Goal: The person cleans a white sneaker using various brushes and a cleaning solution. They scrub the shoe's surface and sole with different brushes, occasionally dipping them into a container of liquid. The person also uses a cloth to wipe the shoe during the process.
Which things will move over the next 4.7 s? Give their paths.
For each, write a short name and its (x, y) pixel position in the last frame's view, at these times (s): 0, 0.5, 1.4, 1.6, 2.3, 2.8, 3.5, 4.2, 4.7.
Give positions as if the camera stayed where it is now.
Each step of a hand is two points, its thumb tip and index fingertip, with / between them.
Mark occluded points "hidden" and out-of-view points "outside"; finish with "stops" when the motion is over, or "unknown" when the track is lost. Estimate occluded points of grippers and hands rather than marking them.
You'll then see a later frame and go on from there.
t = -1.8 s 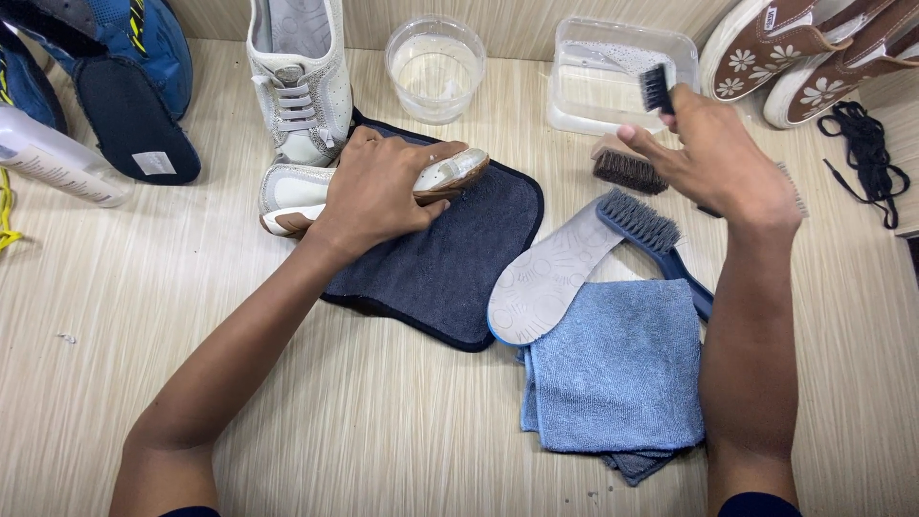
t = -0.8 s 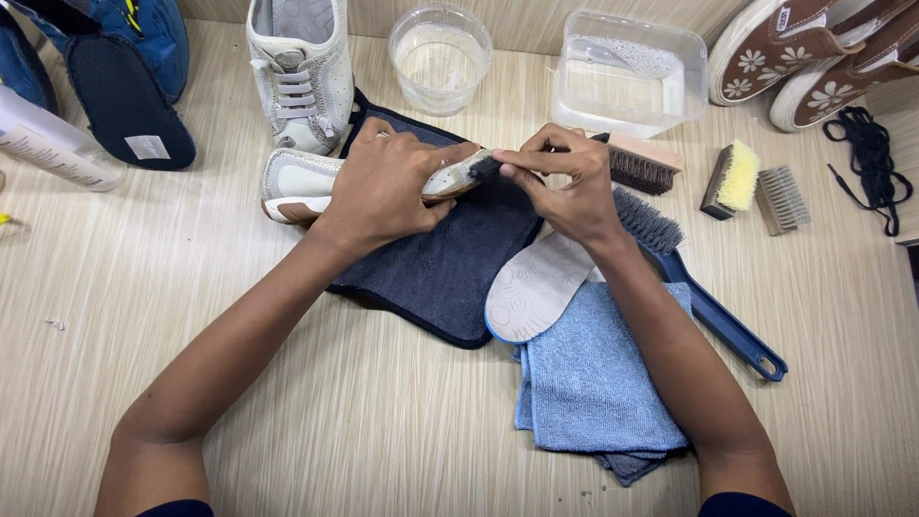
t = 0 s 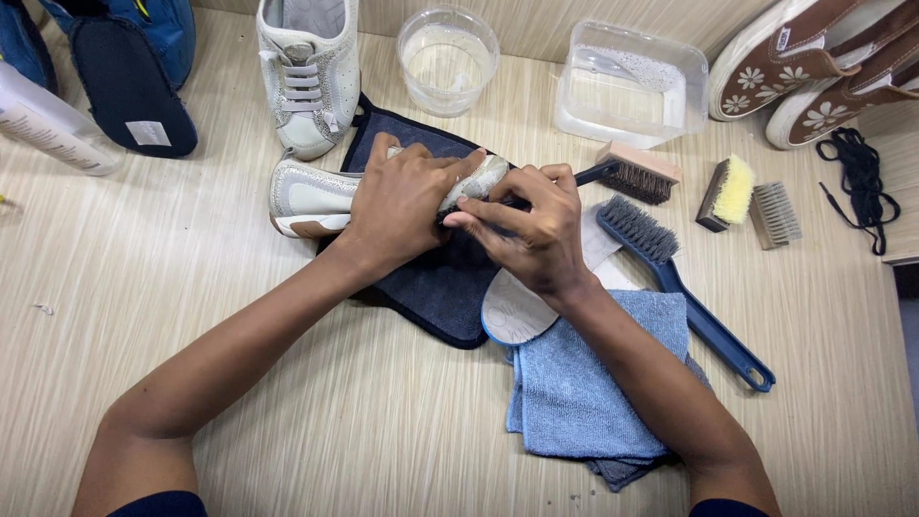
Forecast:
small black detail brush: (531, 191) (557, 177) (564, 163) (560, 164) (557, 170) (538, 175) (545, 168) (559, 166) (534, 181)
right hand: (453, 210)/(460, 211) (477, 188)/(488, 190) (516, 161)/(520, 163) (513, 167)/(519, 166) (510, 169)/(515, 168) (490, 184)/(496, 185) (502, 164)/(509, 164) (515, 164)/(522, 165) (484, 194)/(492, 191)

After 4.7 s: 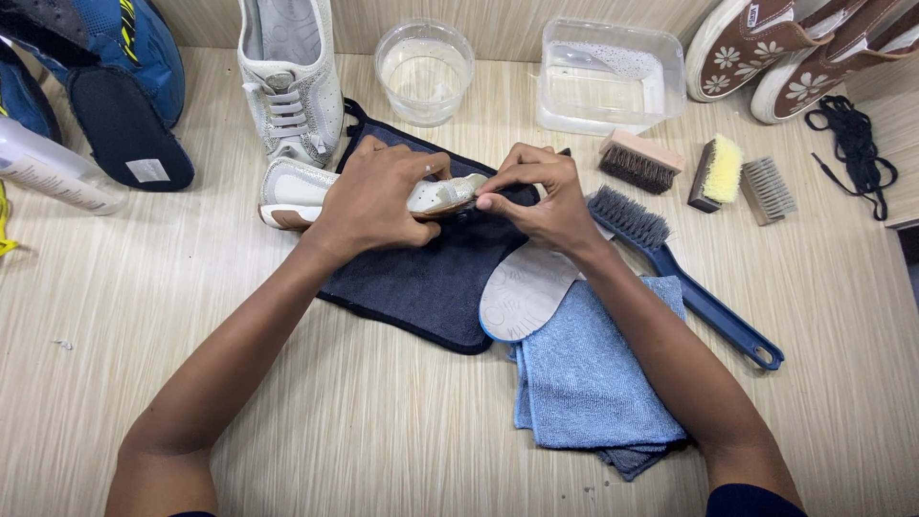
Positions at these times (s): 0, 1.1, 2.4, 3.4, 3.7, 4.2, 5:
small black detail brush: (518, 181) (553, 161) (543, 163) (541, 167) (548, 164) (525, 177) (544, 165)
right hand: (470, 197)/(478, 194) (504, 163)/(510, 165) (496, 167)/(502, 167) (494, 168)/(503, 169) (496, 163)/(506, 164) (480, 183)/(485, 182) (499, 167)/(505, 167)

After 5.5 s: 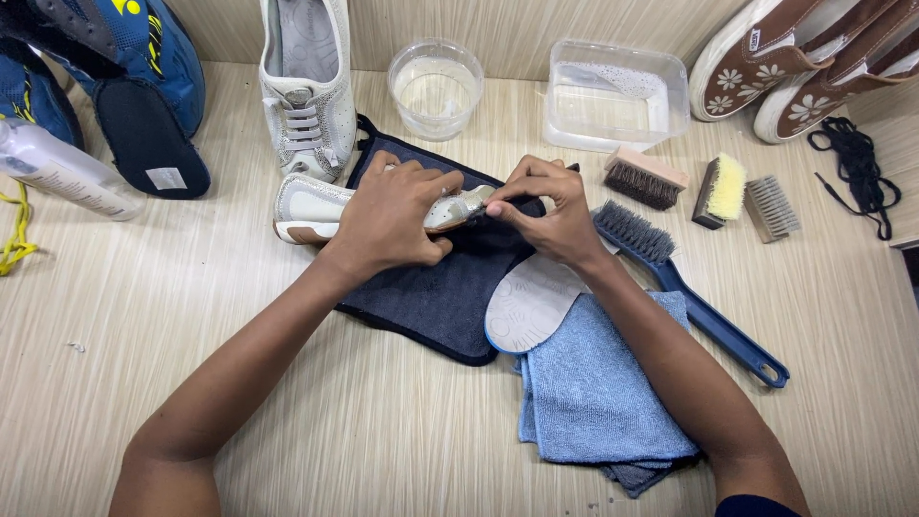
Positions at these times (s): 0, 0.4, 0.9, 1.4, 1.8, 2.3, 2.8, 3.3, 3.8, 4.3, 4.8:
small black detail brush: (526, 192) (542, 181) (547, 183) (545, 181) (556, 175) (536, 189) (558, 175) (538, 190) (558, 176) (548, 185) (565, 177)
right hand: (479, 204)/(484, 203) (496, 187)/(503, 186) (496, 186)/(505, 186) (501, 179)/(507, 183) (508, 174)/(514, 176) (477, 204)/(488, 200) (504, 179)/(548, 168) (482, 204)/(530, 198) (502, 184)/(551, 187) (483, 198)/(537, 199) (502, 189)/(555, 194)

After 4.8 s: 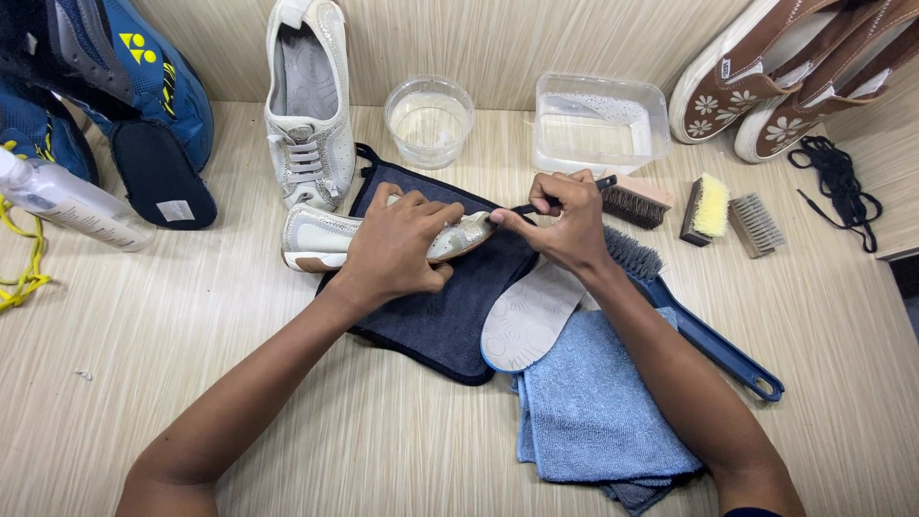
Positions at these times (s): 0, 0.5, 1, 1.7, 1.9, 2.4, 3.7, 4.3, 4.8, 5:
small black detail brush: (551, 201) (542, 205) (540, 208) (544, 205) (551, 195) (520, 218) (539, 211) (521, 219) (540, 205) (539, 205)
right hand: (493, 214)/(544, 217) (496, 213)/(541, 217) (490, 216)/(538, 221) (491, 218)/(538, 222) (498, 203)/(546, 209) (477, 229)/(525, 230) (493, 223)/(543, 224) (476, 241)/(531, 236) (497, 211)/(549, 222) (492, 212)/(546, 221)

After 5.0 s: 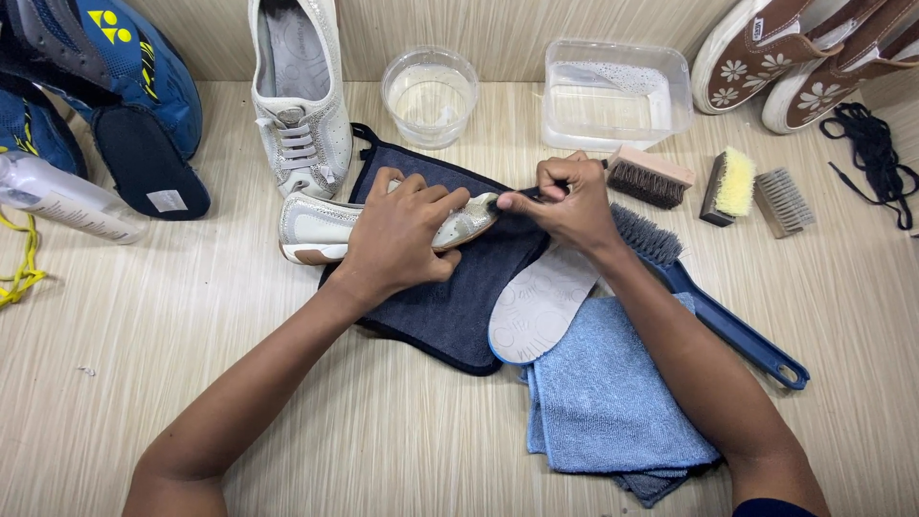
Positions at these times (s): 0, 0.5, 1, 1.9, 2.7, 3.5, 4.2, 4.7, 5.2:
small black detail brush: (549, 187) (550, 192) (544, 190) (533, 205) (558, 185) (552, 192) (531, 203) (561, 181) (549, 201)
right hand: (499, 196)/(557, 205) (498, 203)/(559, 210) (495, 205)/(553, 214) (481, 228)/(547, 234) (505, 193)/(564, 206) (501, 203)/(557, 218) (483, 225)/(543, 232) (510, 190)/(567, 204) (493, 213)/(551, 217)

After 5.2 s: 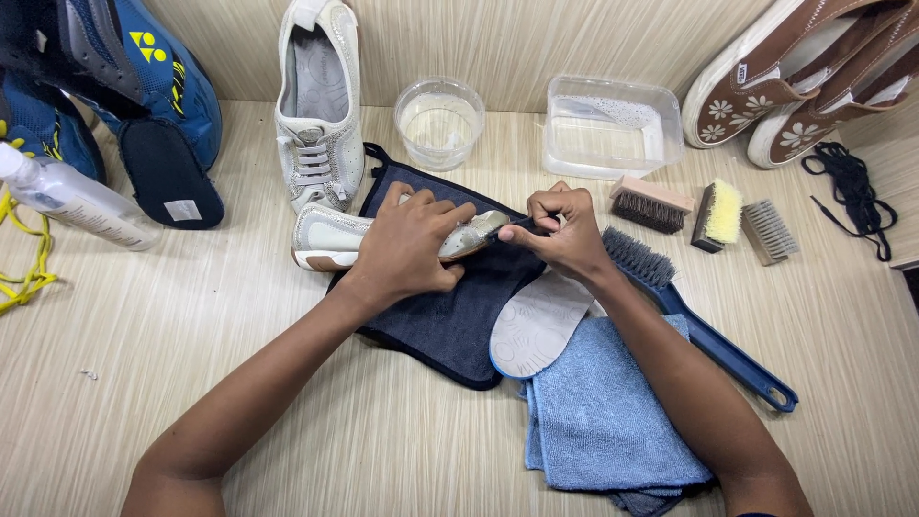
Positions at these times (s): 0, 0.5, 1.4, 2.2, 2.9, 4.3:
right hand: (497, 231)/(551, 237) (510, 218)/(565, 226) (495, 233)/(555, 239) (512, 219)/(569, 231) (496, 235)/(558, 247) (495, 235)/(560, 242)

